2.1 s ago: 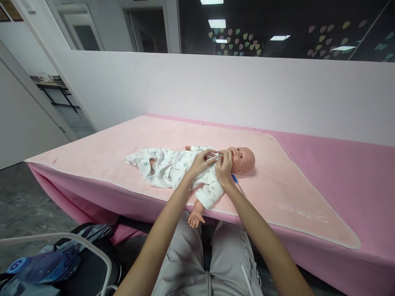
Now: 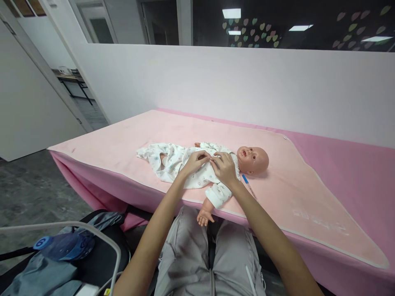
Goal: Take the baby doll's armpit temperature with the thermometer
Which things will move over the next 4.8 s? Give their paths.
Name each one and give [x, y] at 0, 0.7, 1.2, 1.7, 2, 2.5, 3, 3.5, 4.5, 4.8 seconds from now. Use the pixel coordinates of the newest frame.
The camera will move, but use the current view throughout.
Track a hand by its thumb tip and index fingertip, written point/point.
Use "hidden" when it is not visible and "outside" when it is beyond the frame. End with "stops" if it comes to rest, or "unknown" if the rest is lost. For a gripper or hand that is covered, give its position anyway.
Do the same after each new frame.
left hand: [210, 158]/[211, 160] [212, 159]/[212, 160] [198, 163]/[200, 164] [197, 159]/[199, 161] [198, 166]/[200, 163] [199, 164]/[198, 155] [198, 162]/[203, 161] [200, 163]/[203, 161] [200, 162]/[199, 164] [202, 164]/[201, 165]

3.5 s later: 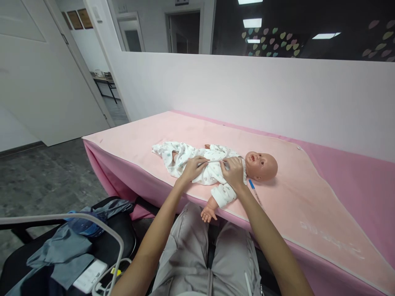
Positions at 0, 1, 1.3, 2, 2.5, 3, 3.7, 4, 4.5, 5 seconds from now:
right hand: [222, 161]/[222, 163] [222, 162]/[222, 163] [222, 161]/[221, 163] [222, 161]/[222, 163] [221, 161]/[222, 163] [222, 161]/[222, 163] [222, 163]/[222, 164] [224, 163]/[224, 165] [222, 161]/[222, 162] [262, 203]/[265, 205]

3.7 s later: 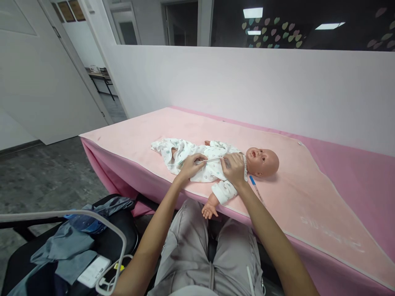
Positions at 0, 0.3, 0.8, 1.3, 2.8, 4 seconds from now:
right hand: [222, 159]/[222, 161] [225, 159]/[224, 161] [222, 158]/[222, 159] [262, 199]/[266, 201] [290, 165]/[283, 188] [255, 187]/[251, 185]

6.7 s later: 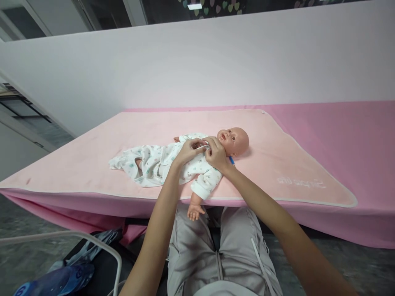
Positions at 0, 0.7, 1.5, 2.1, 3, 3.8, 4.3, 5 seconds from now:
left hand: [206, 149]/[207, 146] [207, 149]/[208, 142] [205, 147]/[207, 141] [206, 146]/[207, 143] [204, 149]/[208, 142] [189, 156]/[191, 154] [190, 157]/[192, 156] [191, 159]/[193, 155]
right hand: [210, 150]/[202, 141] [211, 148]/[204, 141] [208, 149]/[201, 143] [209, 150]/[201, 143] [209, 147]/[202, 142] [195, 153]/[192, 151] [194, 155]/[194, 155] [195, 156]/[195, 157]

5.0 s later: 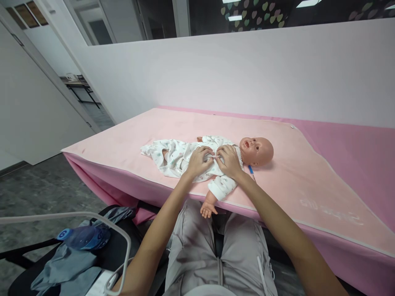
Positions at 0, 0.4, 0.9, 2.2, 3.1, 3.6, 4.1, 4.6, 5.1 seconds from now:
thermometer with blue end: [253, 175] [253, 175] [253, 175] [253, 175] [253, 175] [253, 175] [253, 175] [253, 175] [261, 178]
left hand: [212, 159]/[215, 156] [211, 159]/[213, 156] [213, 156]/[214, 156] [201, 152]/[202, 152] [199, 161]/[200, 157] [199, 161]/[199, 159] stops
right hand: [216, 156]/[216, 157] [216, 155]/[216, 156] [215, 155]/[215, 156] [216, 157]/[213, 154] [202, 159]/[201, 158] [202, 158]/[202, 158] [209, 153]/[205, 152] [260, 190]/[261, 191] [265, 165]/[259, 177]

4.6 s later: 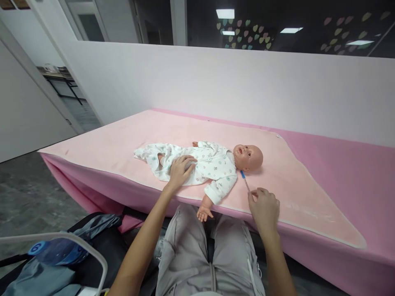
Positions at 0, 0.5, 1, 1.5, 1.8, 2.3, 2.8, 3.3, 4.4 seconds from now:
thermometer with blue end: [246, 183] [254, 182] [281, 164] [309, 179] [275, 181] [248, 185] hidden hidden hidden
left hand: [194, 165]/[197, 162] [193, 164]/[196, 162] [193, 164]/[196, 162] [193, 165]/[196, 162] [193, 164]/[196, 162] [196, 160]/[198, 157] [224, 157]/[226, 157] [222, 158]/[226, 158] [220, 156]/[225, 157]
right hand: [252, 194]/[252, 195] [257, 171]/[251, 182] [268, 154]/[253, 169] [262, 175]/[256, 166] [259, 173]/[248, 179] [249, 186]/[242, 182] [230, 156]/[221, 151] [227, 157]/[220, 152] [224, 160]/[217, 150]

